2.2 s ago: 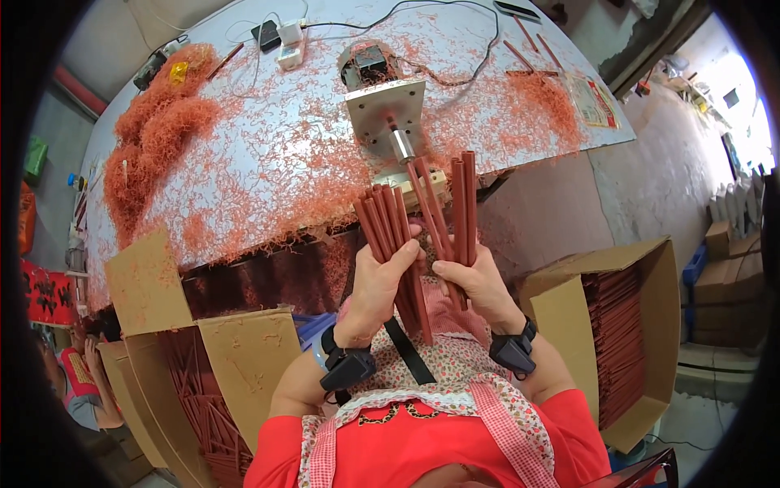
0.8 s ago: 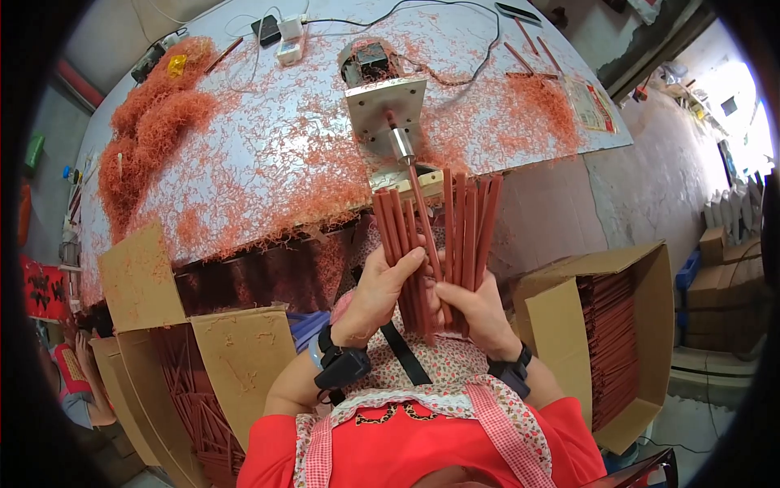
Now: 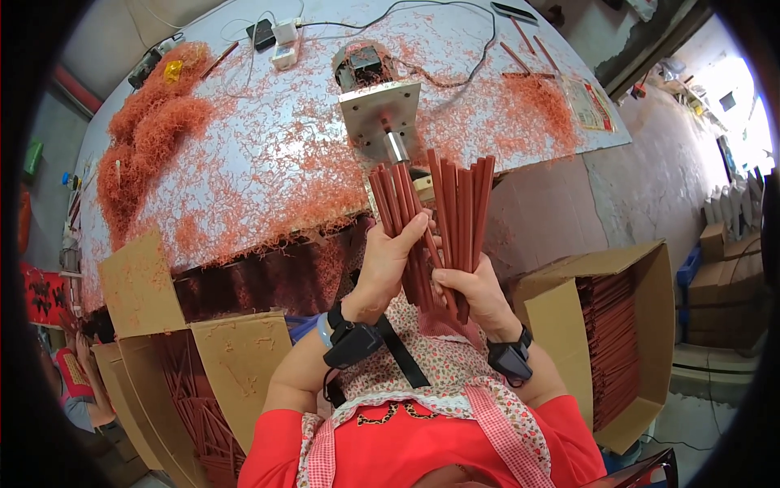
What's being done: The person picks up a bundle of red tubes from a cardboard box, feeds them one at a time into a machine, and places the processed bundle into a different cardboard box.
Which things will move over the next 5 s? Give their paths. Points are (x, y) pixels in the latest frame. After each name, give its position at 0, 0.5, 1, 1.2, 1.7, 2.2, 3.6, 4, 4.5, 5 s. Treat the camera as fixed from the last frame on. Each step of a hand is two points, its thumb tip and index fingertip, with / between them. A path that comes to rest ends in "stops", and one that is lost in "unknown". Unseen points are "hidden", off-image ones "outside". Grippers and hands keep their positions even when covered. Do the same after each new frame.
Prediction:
bundle of red tubes: (456, 232) (452, 229) (446, 235) (456, 249) (454, 240) (447, 246) (454, 249) (460, 259) (448, 262) (412, 324)
left hand: (421, 217)/(426, 214) (414, 215)/(419, 219) (422, 217)/(429, 225) (414, 220)/(420, 227) (422, 211)/(430, 222) (422, 214)/(430, 223) (419, 204)/(429, 221) (421, 217)/(436, 231) (405, 218)/(418, 223) (418, 333)/(426, 320)
right hand: (439, 276)/(434, 245) (432, 275)/(432, 251) (435, 284)/(433, 257) (430, 292)/(431, 262) (437, 293)/(430, 260) (440, 298)/(431, 266) (439, 293)/(440, 243) (441, 308)/(446, 256) (461, 306)/(461, 267) (427, 302)/(426, 286)

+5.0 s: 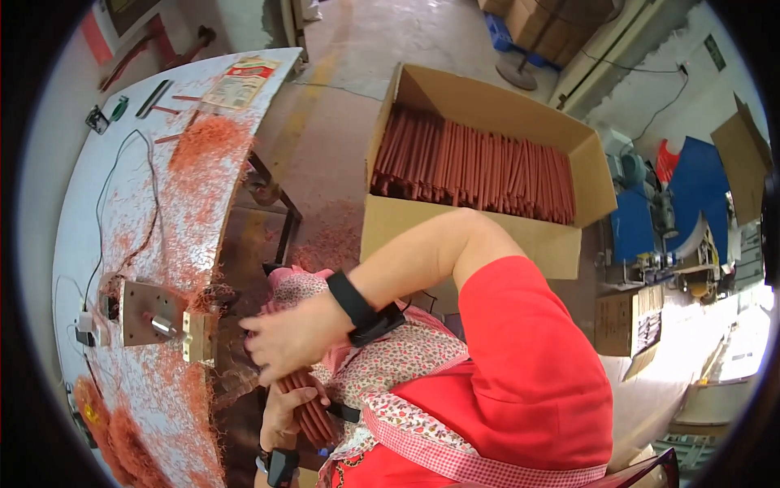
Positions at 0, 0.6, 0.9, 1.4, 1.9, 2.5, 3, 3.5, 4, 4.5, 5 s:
bundle of red tubes: (300, 393) (231, 386) (266, 398) (263, 399) (233, 376) (274, 394) (228, 373) (273, 387) (226, 376) (243, 376) (251, 377)
left hand: (313, 391)/(315, 372) (208, 368)/(207, 359) (245, 379)/(235, 370) (270, 392)/(264, 377) (227, 361)/(222, 355) (271, 384)/(267, 369) (226, 359)/(221, 354) (269, 375)/(265, 362) (222, 361)/(220, 355) (231, 357)/(231, 351) (241, 362)/(245, 353)
right hand: (284, 374)/(267, 370) (252, 382)/(253, 371) (259, 357)/(256, 354) (238, 350)/(235, 358) (253, 360)/(247, 356) (244, 356)/(238, 355) (256, 366)/(247, 360) (252, 354)/(239, 346) (256, 366)/(248, 356) (257, 355)/(247, 343) (252, 357)/(241, 344)

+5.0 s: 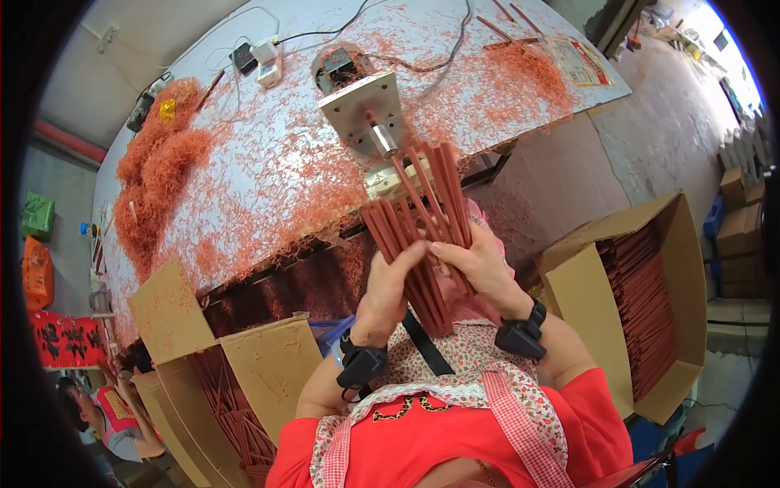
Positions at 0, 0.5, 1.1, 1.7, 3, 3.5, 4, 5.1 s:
bundle of red tubes: (409, 259) (398, 264) (400, 251) (442, 232) (448, 242) (450, 252) (472, 247) (455, 225)
left hand: (422, 242)/(425, 237) (415, 259)/(415, 246) (415, 238)/(419, 229) (414, 225)/(418, 218) (430, 229)/(438, 226) (434, 231)/(443, 232) (436, 220)/(448, 229) (423, 209)/(434, 217)
right hand: (438, 251)/(433, 229) (435, 251)/(430, 231) (438, 256)/(431, 236) (439, 272)/(430, 250) (458, 293)/(450, 266) (458, 295)/(454, 285) (462, 286)/(458, 263) (453, 273)/(444, 242)

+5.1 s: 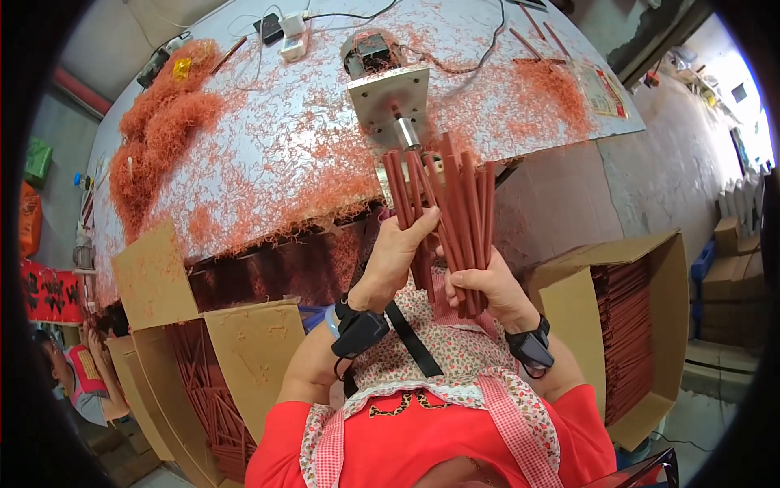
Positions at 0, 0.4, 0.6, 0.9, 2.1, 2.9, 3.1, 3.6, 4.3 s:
bundle of red tubes: (463, 229) (478, 241) (469, 228) (457, 247) (473, 238) (465, 226) (490, 257) (629, 332) hidden
left hand: (434, 209)/(442, 218) (446, 226)/(454, 231) (435, 203)/(442, 207) (443, 217)/(452, 220) (435, 206)/(447, 221) (425, 205)/(439, 210) (420, 212)/(431, 215) (327, 248)/(341, 248) (236, 305)/(246, 303)
right hand: (456, 277)/(449, 245) (458, 290)/(457, 249) (452, 278)/(450, 236) (442, 293)/(452, 245) (457, 290)/(456, 249) (450, 285)/(447, 244) (475, 309)/(467, 278) (623, 327)/(620, 325) (638, 303)/(645, 313)

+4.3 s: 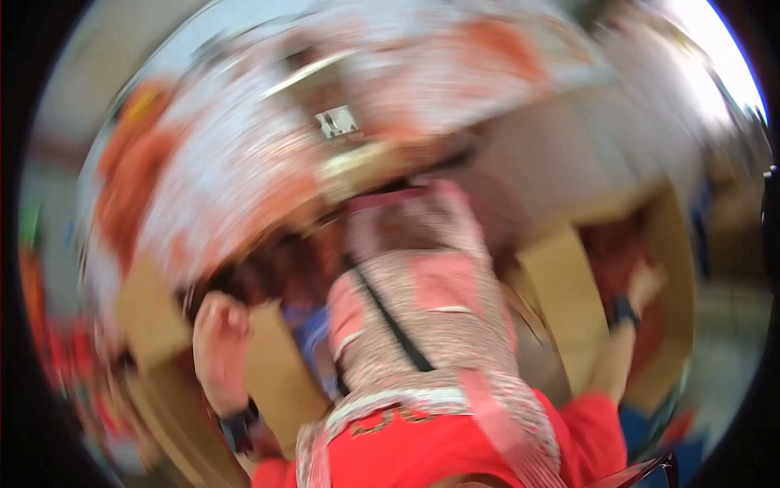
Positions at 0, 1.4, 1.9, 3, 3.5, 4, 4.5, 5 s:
bundle of red tubes: hidden (176, 394) (319, 218) (361, 245) (372, 218) (365, 248) (373, 217) (373, 217)
left hand: (215, 310)/(225, 307) (179, 395)/(164, 386) (322, 235)/(321, 217) (383, 242)/(382, 226) (391, 211)/(387, 197) (385, 244)/(383, 227) (397, 207)/(396, 194) (395, 206)/(394, 195)
right hand: (643, 260)/(651, 269) (520, 192)/(515, 176) (365, 234)/(351, 218) (424, 222)/(404, 221) (417, 246)/(409, 235) (416, 242)/(403, 231) (421, 250)/(408, 232) (415, 252)/(408, 230)

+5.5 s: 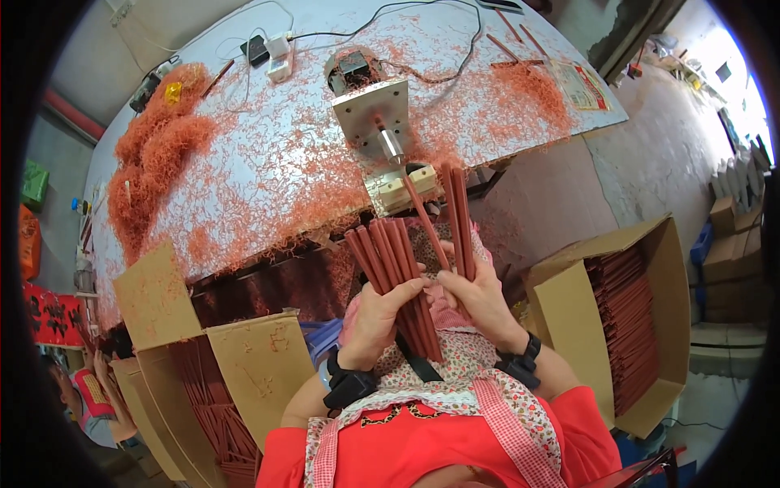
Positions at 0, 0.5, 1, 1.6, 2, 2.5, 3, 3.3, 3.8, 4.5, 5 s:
bundle of red tubes: (397, 283) (402, 240) (398, 239) (397, 262) (426, 239) (423, 240) (474, 244) (465, 230) (460, 239) (466, 237) (442, 224)
left hand: (416, 278)/(418, 268) (419, 231)/(421, 220) (413, 229)/(414, 220) (412, 254)/(417, 247) (422, 230)/(425, 223) (422, 221)/(423, 209) (423, 281)/(424, 274) (413, 261)/(417, 257) (432, 224)/(434, 217) (415, 216)/(421, 223) (416, 208)/(424, 214)
right hand: (441, 266)/(436, 240) (439, 279)/(435, 261) (439, 280)/(438, 264) (445, 276)/(443, 248) (439, 279)/(433, 257) (438, 285)/(432, 266) (446, 282)/(443, 257) (444, 269)/(439, 247) (443, 288)/(442, 261) (443, 281)/(445, 254) (437, 273)/(429, 245)

